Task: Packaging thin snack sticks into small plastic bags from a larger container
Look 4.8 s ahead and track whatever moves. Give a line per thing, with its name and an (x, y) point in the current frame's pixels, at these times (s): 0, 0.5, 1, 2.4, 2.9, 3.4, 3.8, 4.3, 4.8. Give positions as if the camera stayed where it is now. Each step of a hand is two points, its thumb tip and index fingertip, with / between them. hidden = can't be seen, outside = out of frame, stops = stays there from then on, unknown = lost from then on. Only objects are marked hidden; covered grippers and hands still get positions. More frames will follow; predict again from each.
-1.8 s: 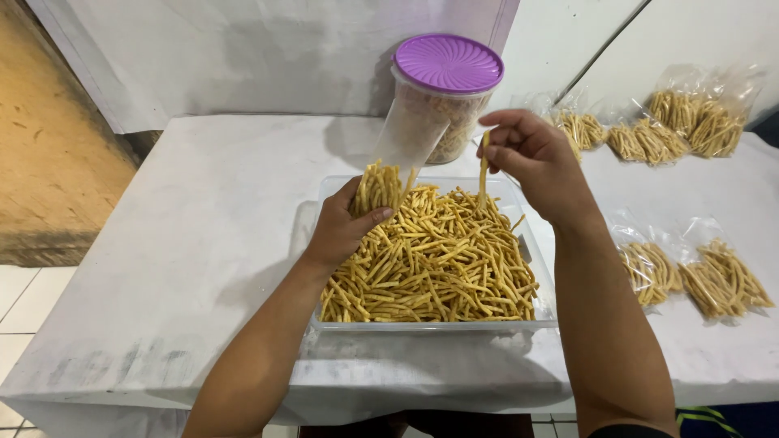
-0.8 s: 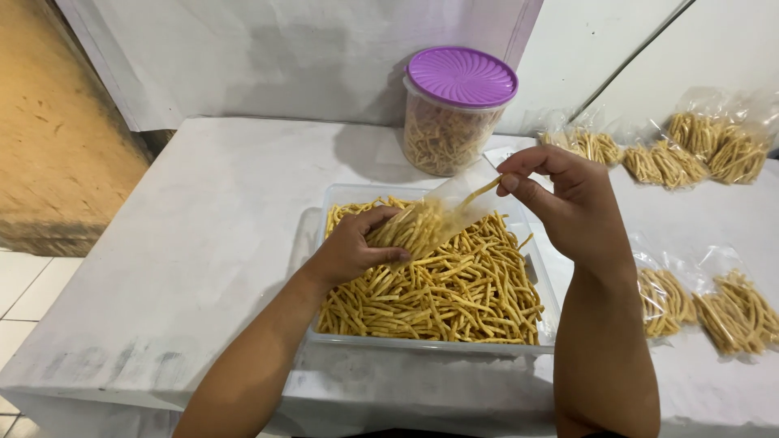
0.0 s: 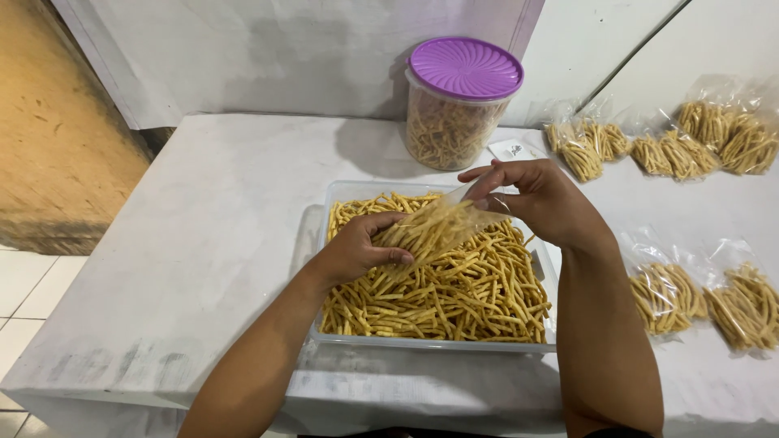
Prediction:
clear plastic bag of snack sticks: (432, 225) (426, 225) (418, 225) (423, 234) (420, 235) (408, 235) (404, 246) (406, 245) (422, 218)
left hand: (407, 254)/(414, 218) (410, 251)/(414, 217) (416, 245)/(418, 213) (415, 258)/(425, 228) (417, 267)/(425, 245) (410, 248)/(418, 225) (410, 234)/(415, 233) (404, 217)/(420, 211) (412, 262)/(420, 241)
right hand: (473, 204)/(471, 198) (450, 196)/(448, 190) (444, 207)/(439, 203) (452, 233)/(454, 237) (449, 229)/(452, 232) (437, 237)/(443, 203) (417, 243)/(423, 241) (422, 229)/(426, 227) (453, 193)/(451, 195)

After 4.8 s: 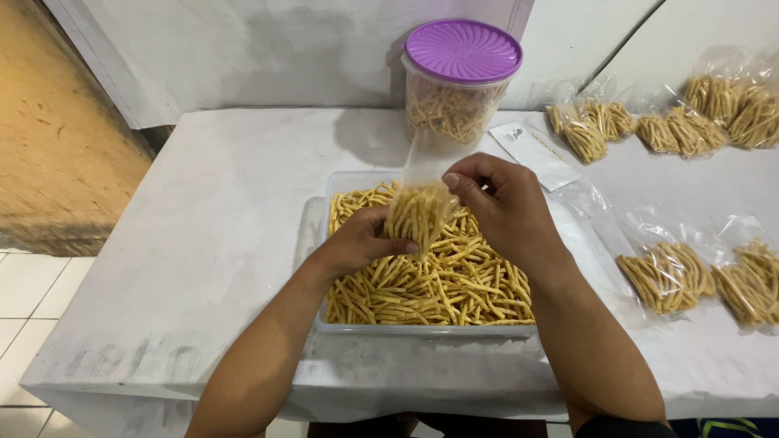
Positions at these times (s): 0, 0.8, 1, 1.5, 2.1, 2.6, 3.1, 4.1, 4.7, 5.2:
clear plastic bag of snack sticks: (420, 204) (414, 183) (409, 185) (410, 190) (402, 185) (417, 197) (431, 215) (422, 216) (420, 222) (415, 227)
thin yellow snack stick: hidden hidden hidden hidden (505, 155) (483, 167) (487, 185) (475, 197) hidden hidden
left hand: (412, 249)/(419, 228) (406, 224)/(403, 202) (398, 222)/(395, 203) (400, 225)/(398, 203) (399, 226)/(391, 197) (398, 229)/(397, 206) (395, 240)/(412, 217) (383, 227)/(409, 214) (385, 222)/(406, 213) (388, 223)/(407, 214)
right hand: (449, 177)/(448, 179) (493, 179)/(494, 154) (477, 223)/(466, 219) (458, 243)/(460, 244) (540, 144)/(540, 135) (524, 158)/(506, 154) (527, 164)/(524, 152) (501, 180)/(495, 177) (461, 209)/(449, 207) (457, 226)/(449, 229)

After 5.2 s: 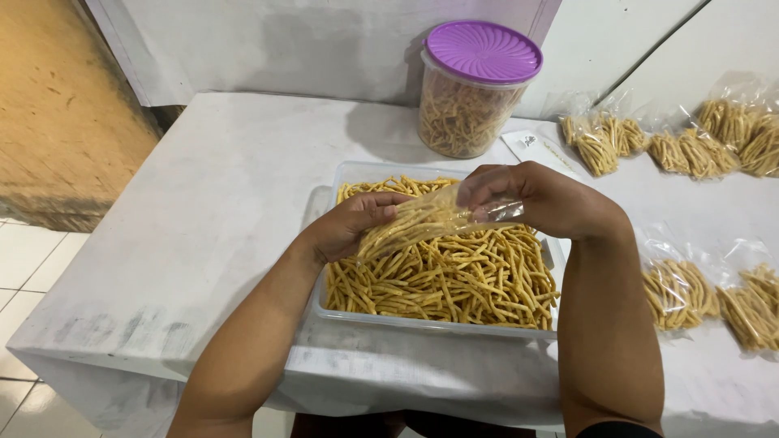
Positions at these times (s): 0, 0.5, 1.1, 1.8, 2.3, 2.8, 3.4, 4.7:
clear plastic bag of snack sticks: (426, 217) (425, 216) (423, 219) (415, 223) (425, 220) (418, 222) (414, 226) (411, 243)
left hand: (398, 211)/(418, 205) (396, 205)/(414, 199) (400, 211)/(418, 202) (403, 209)/(418, 197) (401, 210)/(420, 202) (401, 207)/(419, 198) (404, 208)/(421, 199) (418, 234)/(432, 224)
right hand: (472, 217)/(463, 220) (466, 223)/(453, 220) (461, 227)/(448, 231) (451, 221)/(436, 229) (475, 214)/(462, 214) (462, 223)/(450, 226) (442, 232)/(441, 228) (441, 237)/(438, 240)

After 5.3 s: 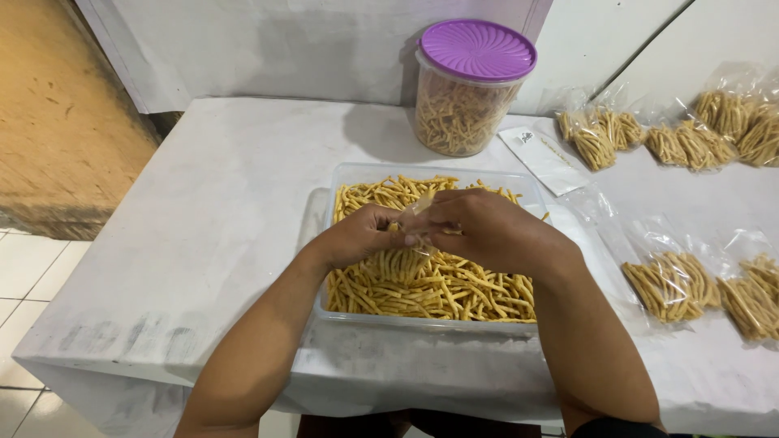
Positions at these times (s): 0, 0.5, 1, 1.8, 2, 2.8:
clear plastic bag of snack sticks: (407, 246) (419, 236) (413, 247) (422, 233) (422, 223) (404, 189)
left hand: (418, 238)/(430, 230) (419, 245)/(431, 222) (422, 254)/(432, 235) (414, 266)/(430, 228) (416, 259)/(427, 238) (407, 219)/(408, 200)
right hand: (426, 236)/(432, 243) (446, 189)/(443, 195) (437, 235)/(410, 222) (443, 185)/(442, 197) (448, 182)/(449, 200) (409, 232)/(412, 201)

